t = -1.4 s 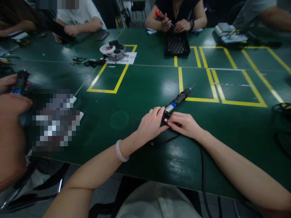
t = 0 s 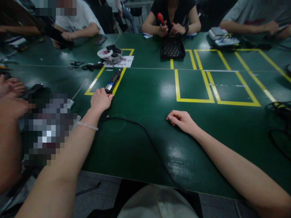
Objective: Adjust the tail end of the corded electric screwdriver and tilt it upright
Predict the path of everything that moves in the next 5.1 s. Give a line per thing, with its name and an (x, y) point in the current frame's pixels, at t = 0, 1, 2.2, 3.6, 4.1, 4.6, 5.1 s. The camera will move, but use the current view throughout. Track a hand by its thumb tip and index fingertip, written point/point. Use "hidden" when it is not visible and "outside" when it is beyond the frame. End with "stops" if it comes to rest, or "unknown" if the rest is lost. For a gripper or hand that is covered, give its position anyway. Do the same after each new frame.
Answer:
black and blue corded electric screwdriver: (111, 84) (104, 83) (169, 105) (168, 106) (168, 105) (140, 96) (102, 84)
left hand: (113, 95)/(104, 92) (106, 92)/(100, 92) (163, 123)/(159, 110) (164, 125)/(159, 110) (161, 121)/(158, 110) (136, 110)/(131, 102) (104, 97)/(94, 93)
right hand: (168, 117)/(167, 121) (167, 118)/(167, 122) (163, 120)/(166, 120) (164, 127)/(160, 124) (167, 119)/(170, 124) (167, 119)/(168, 123) (168, 119)/(167, 123)

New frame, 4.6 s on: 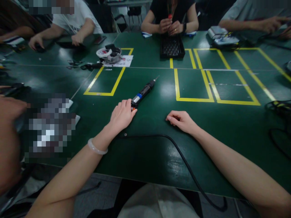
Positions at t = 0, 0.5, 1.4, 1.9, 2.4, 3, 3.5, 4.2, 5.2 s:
black and blue corded electric screwdriver: (140, 96) (102, 84) (93, 84) (110, 88) (144, 97) (170, 106) stops
left hand: (136, 109)/(131, 101) (104, 96)/(93, 93) (100, 93)/(88, 93) (111, 98)/(105, 98) (141, 109)/(136, 105) (163, 121)/(160, 112) (163, 124)/(160, 111) (162, 125)/(160, 111) (162, 121)/(159, 109)
right hand: (167, 118)/(168, 122) (167, 118)/(167, 122) (167, 119)/(167, 123) (167, 119)/(166, 123) (166, 118)/(166, 122) (164, 121)/(165, 120) (165, 115)/(169, 118) (165, 126)/(162, 124) (168, 116)/(169, 119)

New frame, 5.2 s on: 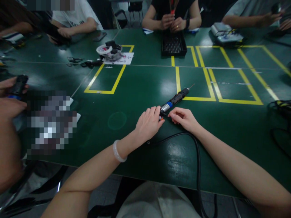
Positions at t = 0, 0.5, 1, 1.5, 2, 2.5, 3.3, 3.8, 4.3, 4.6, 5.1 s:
black and blue corded electric screwdriver: (170, 104) (148, 97) (111, 83) (98, 80) (98, 80) (122, 90) (170, 104) stops
left hand: (163, 120)/(160, 108) (142, 110)/(138, 100) (112, 96)/(103, 92) (102, 91)/(91, 88) (103, 90)/(92, 89) (123, 101)/(116, 99) (163, 121)/(160, 109) (163, 121)/(160, 109) (163, 122)/(160, 109) (165, 126)/(160, 109) (164, 120)/(160, 109)
right hand: (169, 115)/(170, 118) (169, 116)/(168, 119) (168, 116)/(168, 119) (168, 116)/(168, 119) (168, 116)/(167, 120) (167, 116)/(167, 120) (164, 118)/(166, 119) (164, 117)/(167, 117) (166, 121)/(163, 121) (165, 125)/(162, 123) (168, 120)/(165, 121)

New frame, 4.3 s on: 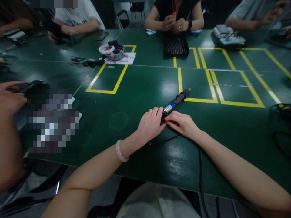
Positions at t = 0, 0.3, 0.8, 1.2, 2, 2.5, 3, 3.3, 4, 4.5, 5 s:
black and blue corded electric screwdriver: (172, 105) (172, 105) (172, 105) (164, 102) (97, 80) (93, 80) (102, 84) (129, 93) (174, 105) stops
left hand: (165, 123)/(162, 110) (167, 127)/(162, 110) (165, 121)/(162, 110) (157, 116)/(154, 104) (101, 90)/(89, 89) (101, 87)/(86, 89) (105, 94)/(97, 94) (128, 104)/(122, 101) (166, 122)/(164, 108) stops
right hand: (168, 122)/(165, 122) (167, 126)/(164, 124) (170, 121)/(167, 122) (172, 116)/(172, 122) (171, 118)/(171, 122) (170, 118)/(171, 123) (170, 119)/(170, 123) (170, 118)/(172, 123) (167, 118)/(171, 120) (168, 115)/(171, 118) (168, 124)/(166, 124)

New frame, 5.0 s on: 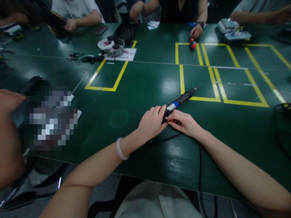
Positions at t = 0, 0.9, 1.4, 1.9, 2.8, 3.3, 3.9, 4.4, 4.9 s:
black and blue corded electric screwdriver: (176, 104) (176, 104) (157, 98) (113, 80) (95, 77) (107, 79) (159, 98) (176, 103) (176, 103)
left hand: (166, 122)/(165, 107) (167, 121)/(165, 108) (149, 112)/(147, 101) (114, 94)/(105, 89) (101, 89)/(88, 86) (109, 91)/(101, 89) (153, 112)/(150, 103) (167, 120)/(165, 107) (167, 121)/(165, 107)
right hand: (169, 123)/(168, 123) (173, 115)/(176, 121) (172, 115)/(174, 121) (172, 116)/(172, 122) (172, 116)/(172, 122) (171, 116)/(171, 121) (170, 118)/(169, 116) (168, 117)/(172, 118) (170, 113)/(173, 116)

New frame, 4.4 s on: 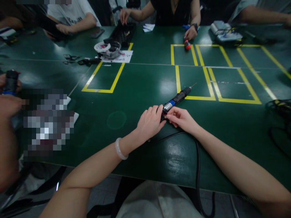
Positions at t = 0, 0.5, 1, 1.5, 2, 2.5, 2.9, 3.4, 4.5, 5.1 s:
black and blue corded electric screwdriver: (172, 103) (172, 103) (172, 103) (172, 103) (171, 102) (141, 90) (101, 80) (95, 79) (141, 94) (173, 103)
left hand: (164, 120)/(162, 107) (164, 121)/(162, 107) (164, 122)/(162, 106) (166, 120)/(162, 107) (163, 118)/(160, 105) (136, 103)/(131, 93) (103, 93)/(94, 88) (99, 90)/(87, 88) (138, 106)/(133, 102) (166, 119)/(163, 108)
right hand: (165, 116)/(169, 118) (167, 113)/(170, 116) (166, 123)/(163, 122) (168, 118)/(164, 119) (174, 108)/(173, 115) (173, 109)/(172, 116) (172, 110)/(171, 117) (170, 111)/(171, 117) (169, 112)/(170, 118) (166, 117)/(168, 117)

